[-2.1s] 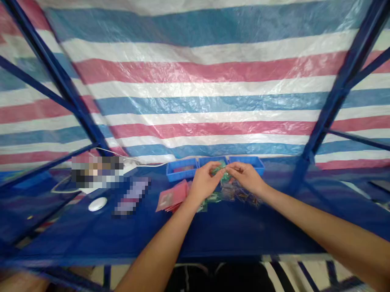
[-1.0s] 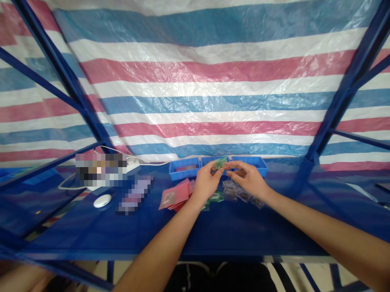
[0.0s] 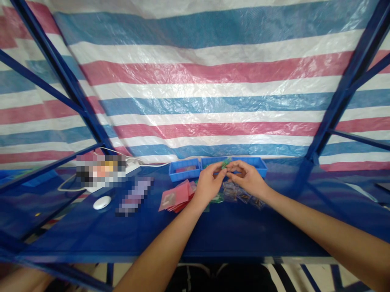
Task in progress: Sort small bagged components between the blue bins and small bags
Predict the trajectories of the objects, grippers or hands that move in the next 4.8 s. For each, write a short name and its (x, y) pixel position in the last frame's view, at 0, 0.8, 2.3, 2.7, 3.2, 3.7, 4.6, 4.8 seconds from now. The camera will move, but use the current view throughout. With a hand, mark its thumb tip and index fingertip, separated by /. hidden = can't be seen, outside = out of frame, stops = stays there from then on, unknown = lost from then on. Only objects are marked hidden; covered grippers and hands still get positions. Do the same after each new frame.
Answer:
small green parts bag: (225, 165) (231, 166) (228, 165) (230, 166) (224, 167) (231, 159) (216, 165) (216, 165)
left hand: (228, 171)/(228, 165) (231, 173)/(230, 165) (226, 170)/(224, 164) (231, 173)/(230, 166) (224, 170)/(222, 161) (225, 171)/(222, 163) (240, 197)/(241, 192) (241, 197)/(242, 192)
right hand: (228, 175)/(228, 169) (230, 173)/(234, 168) (230, 171)/(230, 166) (230, 173)/(233, 168) (231, 169)/(231, 167) (237, 164)/(234, 162) (227, 177)/(220, 167) (228, 177)/(219, 163)

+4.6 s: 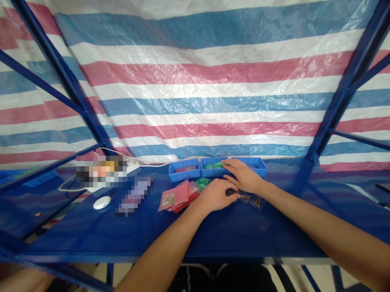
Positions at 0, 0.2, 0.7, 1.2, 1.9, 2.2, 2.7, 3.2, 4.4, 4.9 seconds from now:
small clear parts bag: hidden hidden (231, 194) (225, 183) (226, 170) (225, 171) (226, 174) (222, 170) (224, 167) (227, 166)
left hand: (240, 197)/(241, 193) (240, 198)/(241, 193) (238, 198)/(245, 193) (222, 179)/(230, 172) (226, 174)/(223, 165) (225, 173)/(223, 164) (227, 178)/(226, 167) (225, 174)/(224, 169) (225, 168)/(220, 163) (226, 171)/(222, 165)
right hand: (226, 177)/(219, 167) (227, 177)/(218, 163) (233, 174)/(225, 159) (231, 176)/(223, 165) (230, 171)/(230, 165) (230, 172)/(230, 166) (229, 174)/(229, 171) (227, 174)/(225, 171) (227, 174)/(228, 175) (231, 170)/(230, 171)

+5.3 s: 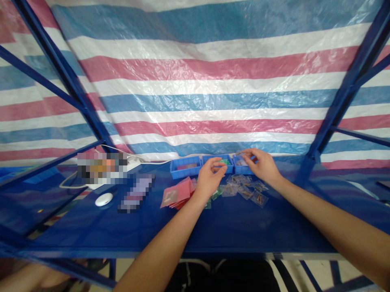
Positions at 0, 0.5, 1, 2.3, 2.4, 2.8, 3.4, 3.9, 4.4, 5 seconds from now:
small clear parts bag: (243, 157) (241, 166) (240, 164) hidden hidden hidden hidden hidden hidden hidden
pink parts bag: (171, 195) (171, 195) (171, 195) (184, 187) (186, 185) (222, 168) (225, 163) (227, 171) (226, 168) (228, 159)
left hand: (227, 168)/(222, 160) (226, 167)/(223, 161) (226, 167)/(225, 162) (183, 190)/(187, 188) (182, 185)/(186, 185) (223, 164)/(222, 165) (224, 166)/(223, 160) (224, 166)/(224, 165) (224, 168)/(222, 161) (230, 173)/(229, 167)
right hand: (244, 157)/(242, 154) (238, 168)/(238, 166) unknown

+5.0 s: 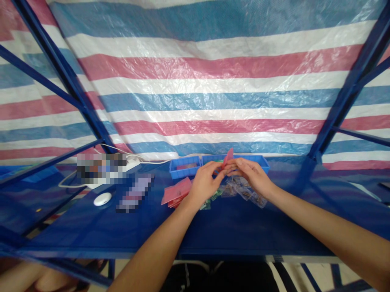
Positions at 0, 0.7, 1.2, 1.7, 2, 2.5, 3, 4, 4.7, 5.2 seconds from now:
pink parts bag: (227, 160) (227, 164) (226, 164) (225, 166) (224, 167) (220, 169) (226, 163) (223, 161) (224, 163) (226, 160)
left hand: (229, 173)/(229, 168) (224, 168)/(223, 164) (219, 167)/(221, 162) (214, 166)/(220, 161) (217, 162)/(219, 163) (220, 171)/(220, 158) (222, 167)/(217, 157) (221, 164)/(216, 156) (223, 167)/(214, 153) (224, 168)/(216, 155)
right hand: (236, 163)/(230, 166) (233, 166)/(232, 165) (233, 167)/(232, 166) (234, 168)/(229, 167) (233, 171)/(227, 174) (230, 172)/(229, 160) (232, 167)/(234, 166) stops

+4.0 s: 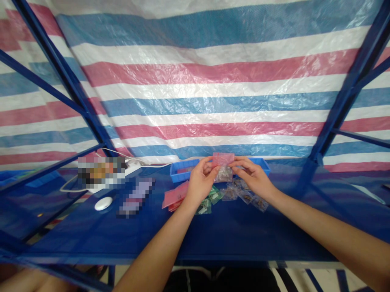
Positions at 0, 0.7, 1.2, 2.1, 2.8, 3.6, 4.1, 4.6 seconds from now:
pink parts bag: (223, 166) (225, 168) (227, 164) (182, 161) (187, 166) (185, 168) stops
left hand: (221, 168)/(216, 159) (224, 170)/(215, 156) (225, 171)/(217, 158) (183, 160)/(176, 153) (183, 166)/(182, 162) (196, 171)/(194, 174) (196, 171)/(196, 171) (228, 161)/(232, 161)
right hand: (235, 169)/(230, 167) (232, 173)/(228, 165) (233, 171)/(231, 162) (233, 170)/(231, 162) (230, 173)/(228, 168) (226, 206)/(218, 196) (227, 196)/(221, 194) (231, 189)/(225, 190)

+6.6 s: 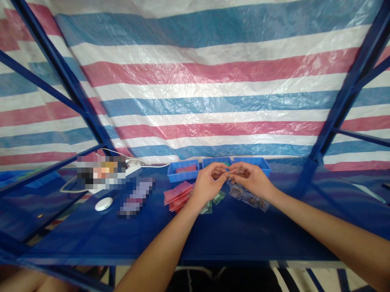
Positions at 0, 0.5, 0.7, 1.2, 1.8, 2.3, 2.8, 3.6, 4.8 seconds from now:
small clear parts bag: (229, 174) (229, 174) (230, 180) (230, 180) (229, 178) (230, 171) (229, 169) (241, 166) hidden
small green parts bag: (218, 198) (218, 198) (218, 198) (218, 198) (218, 198) (218, 198) (218, 198) (218, 198) (220, 183)
right hand: (230, 177)/(229, 171) (231, 174)/(231, 169) (230, 176)/(230, 172) (232, 174)/(231, 170) (231, 175)/(230, 170) (233, 170)/(235, 167) (233, 171)/(231, 167) (241, 168)/(241, 170) (231, 179)/(228, 174)

